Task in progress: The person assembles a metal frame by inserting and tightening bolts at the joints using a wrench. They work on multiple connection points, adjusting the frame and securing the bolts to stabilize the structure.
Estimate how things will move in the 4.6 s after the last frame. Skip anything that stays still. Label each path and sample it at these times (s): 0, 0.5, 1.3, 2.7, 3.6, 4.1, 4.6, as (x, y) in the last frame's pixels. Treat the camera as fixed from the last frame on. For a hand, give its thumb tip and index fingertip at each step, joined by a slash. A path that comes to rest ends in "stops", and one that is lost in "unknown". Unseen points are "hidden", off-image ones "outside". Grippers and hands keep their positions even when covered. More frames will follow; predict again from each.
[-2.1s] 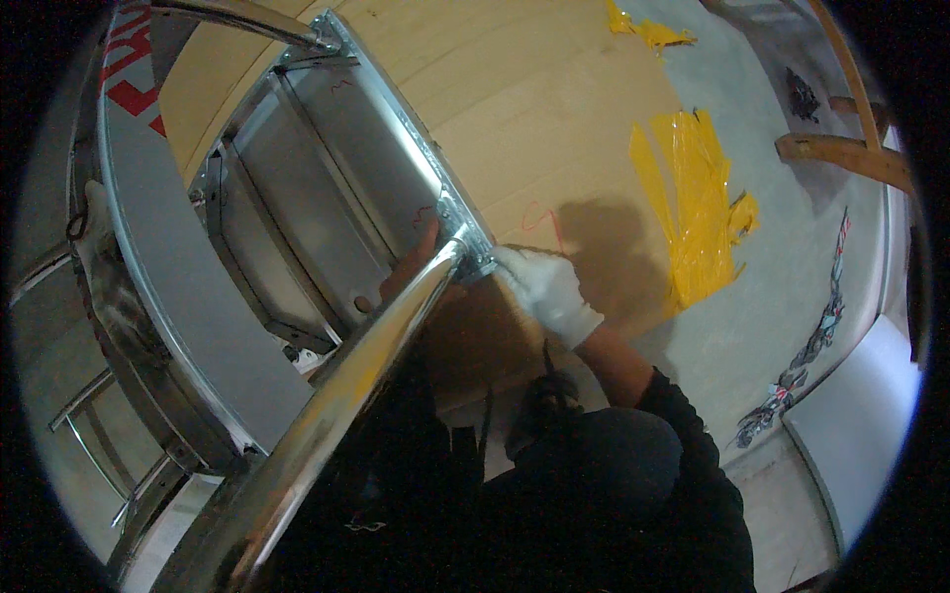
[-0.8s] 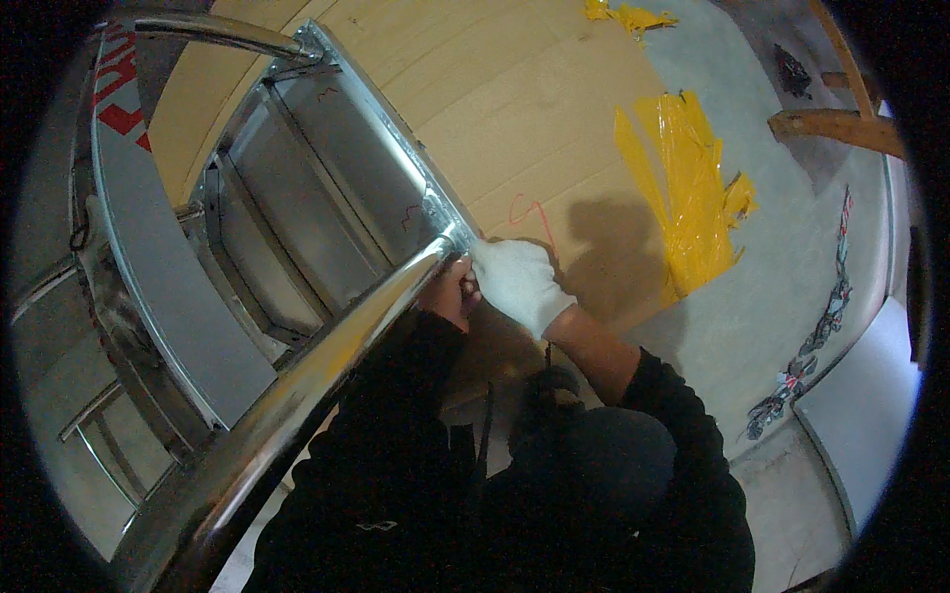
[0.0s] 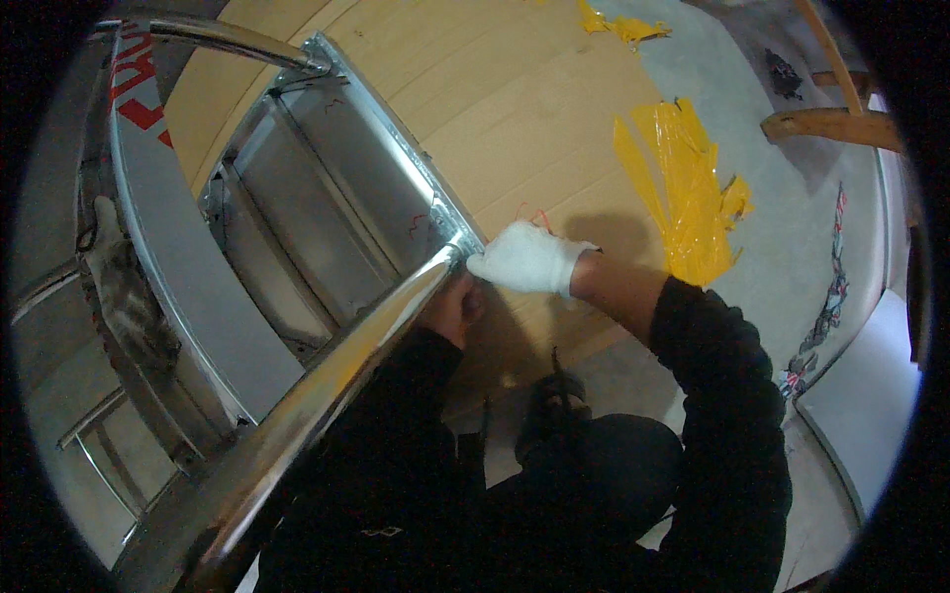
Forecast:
left hand: (466, 271)/(468, 274) (460, 282)/(445, 271) (465, 277)/(446, 267) (474, 271)/(479, 279) (470, 271)/(471, 273) stops
right hand: (497, 271)/(497, 264) (475, 256)/(488, 249) (492, 285)/(498, 279) (487, 280)/(485, 288) (486, 285)/(493, 279) stops

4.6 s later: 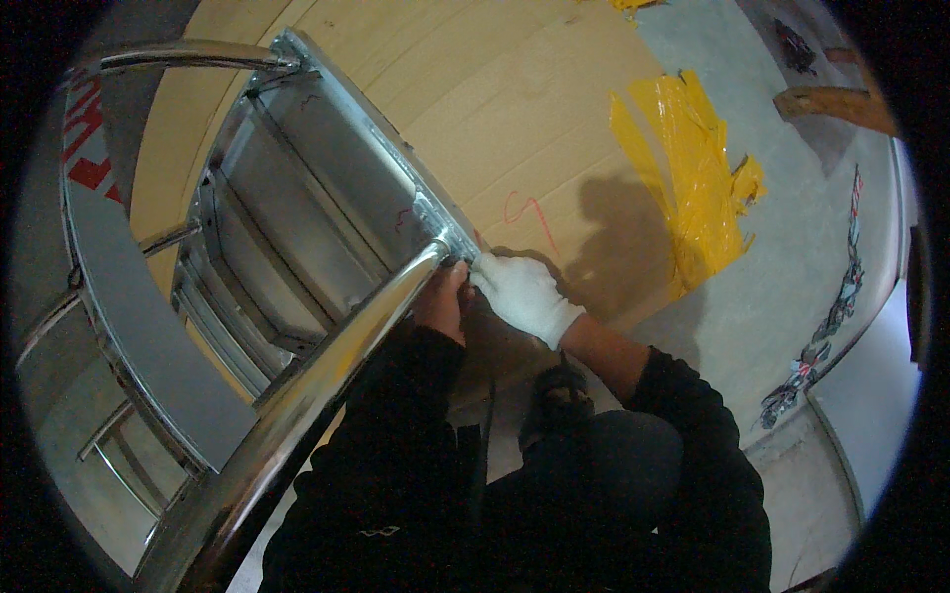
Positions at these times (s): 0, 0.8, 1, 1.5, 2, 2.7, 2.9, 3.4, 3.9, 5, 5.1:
right hand: (478, 280)/(487, 273) (483, 276)/(490, 269) (484, 269)/(486, 261) (485, 259)/(492, 251) (483, 266)/(485, 259) (483, 269)/(482, 264) (480, 264)/(482, 260) (472, 265)/(481, 257) (476, 249)/(476, 240) (482, 277)/(485, 272) (483, 276)/(485, 270)

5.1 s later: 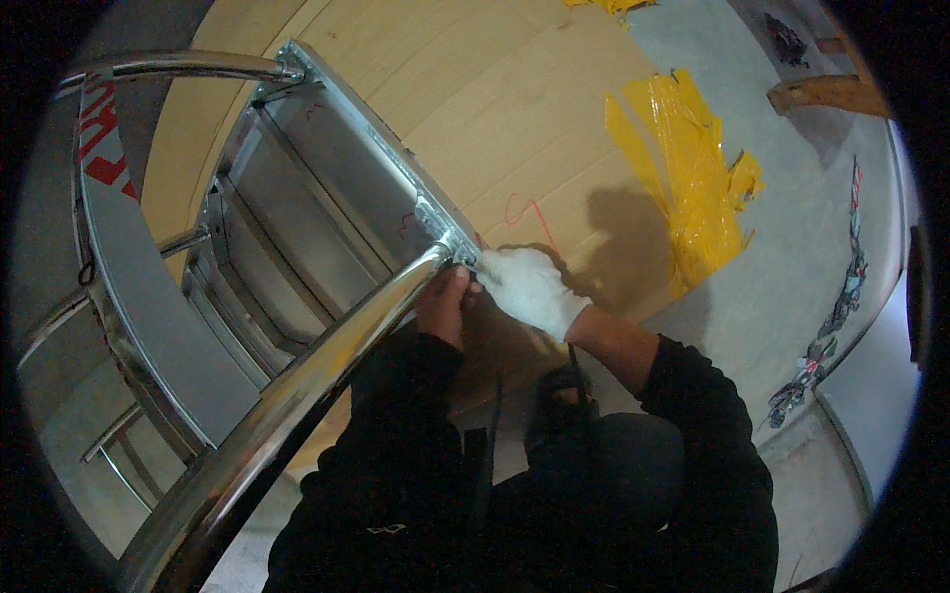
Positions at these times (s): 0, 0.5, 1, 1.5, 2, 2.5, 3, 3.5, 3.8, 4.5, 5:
right hand: (484, 276)/(487, 271) (480, 279)/(484, 272) (478, 273)/(481, 266) (474, 268)/(466, 252) (467, 256)/(470, 252) (482, 263)/(480, 253) (487, 287)/(491, 278) (480, 282)/(485, 276) (476, 279)/(483, 275) (482, 279)/(485, 277) (477, 279)/(479, 272)

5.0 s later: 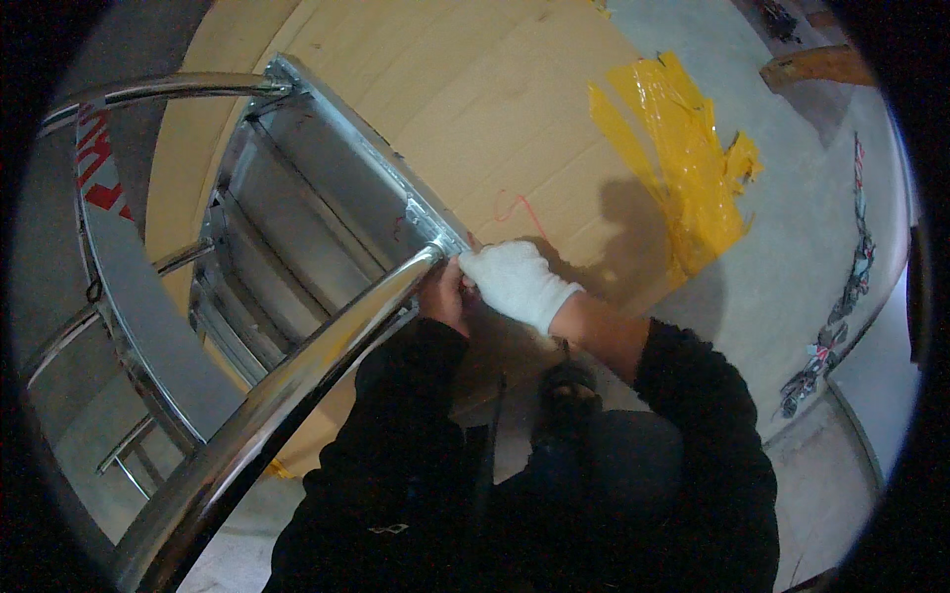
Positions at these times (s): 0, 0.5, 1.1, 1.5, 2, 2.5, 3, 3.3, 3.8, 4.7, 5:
left hand: (454, 256)/(463, 263) (442, 276)/(449, 279) (420, 224)/(419, 226) (424, 228)/(414, 223) (423, 226)/(417, 221) (422, 226)/(417, 219) (417, 224)/(411, 217) (412, 222)/(411, 214) (411, 218)/(415, 208) (412, 214)/(412, 209) (406, 219)/(403, 213)
right hand: (471, 277)/(474, 270) (456, 255)/(462, 245) (478, 241)/(475, 238) (468, 246)/(467, 241) (434, 219)/(443, 214) (439, 221)/(444, 218) (438, 228)/(444, 227) (434, 228)/(440, 230) (449, 230)/(451, 228) (414, 153)/(422, 146) (495, 146)/(493, 134)

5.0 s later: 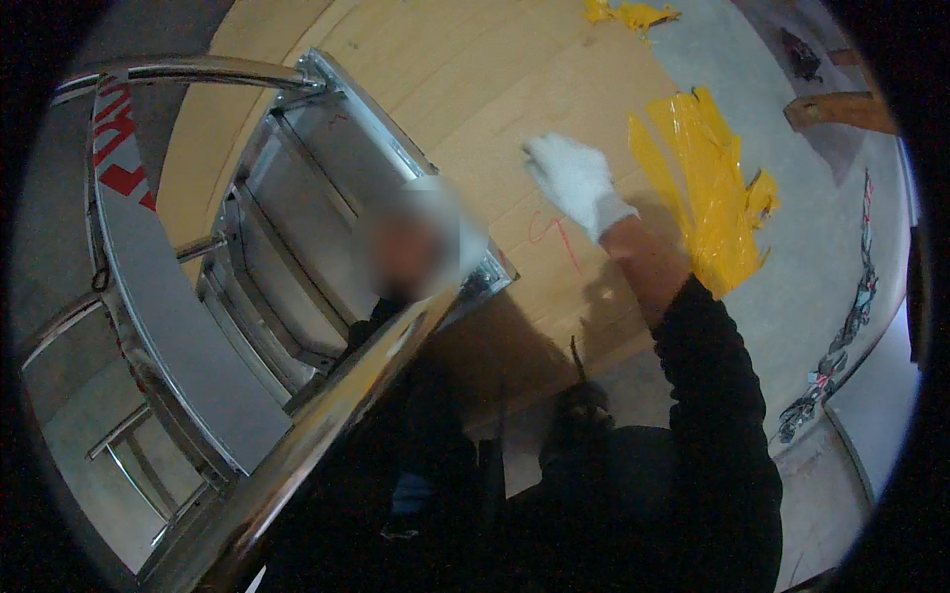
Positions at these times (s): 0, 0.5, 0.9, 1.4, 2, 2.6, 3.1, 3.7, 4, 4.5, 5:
left hand: (436, 230)/(434, 224) (436, 240)/(430, 234) (438, 249)/(433, 252) (434, 246)/(437, 231) (440, 241)/(430, 240) (434, 248)/(433, 246) (434, 239)/(438, 230) (434, 240)/(441, 235) stops
right hand: (534, 166)/(532, 154) (561, 181)/(559, 170) stops

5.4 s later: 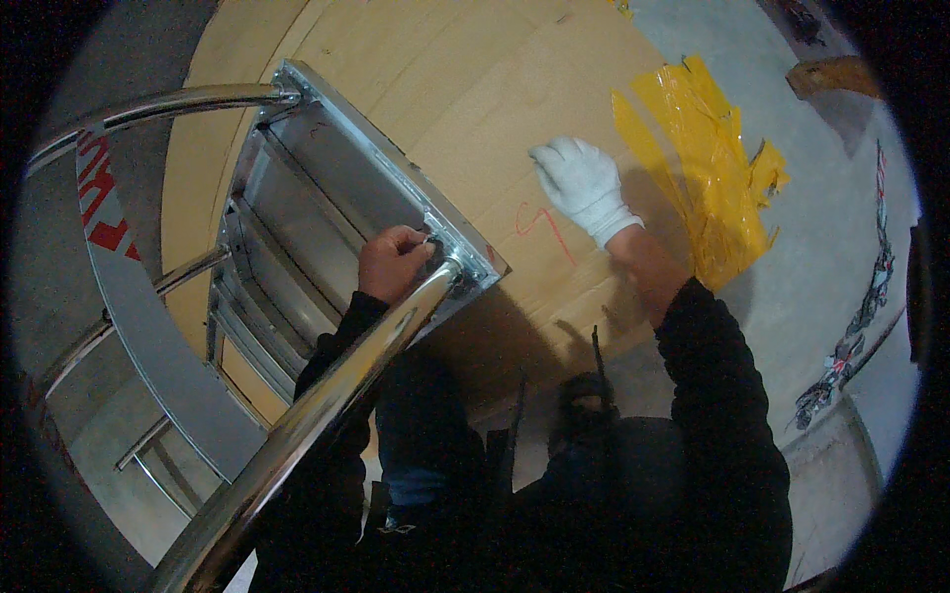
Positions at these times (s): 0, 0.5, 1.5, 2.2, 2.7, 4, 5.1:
small metal hex wrench: (429, 239) (432, 238) (426, 229) (428, 223) (432, 216) hidden hidden
left hand: (429, 248)/(420, 243) (434, 248)/(424, 252) (413, 240)/(416, 232) (414, 240)/(420, 231) (418, 239)/(425, 228) (424, 243)/(422, 223) (423, 247)/(421, 234)

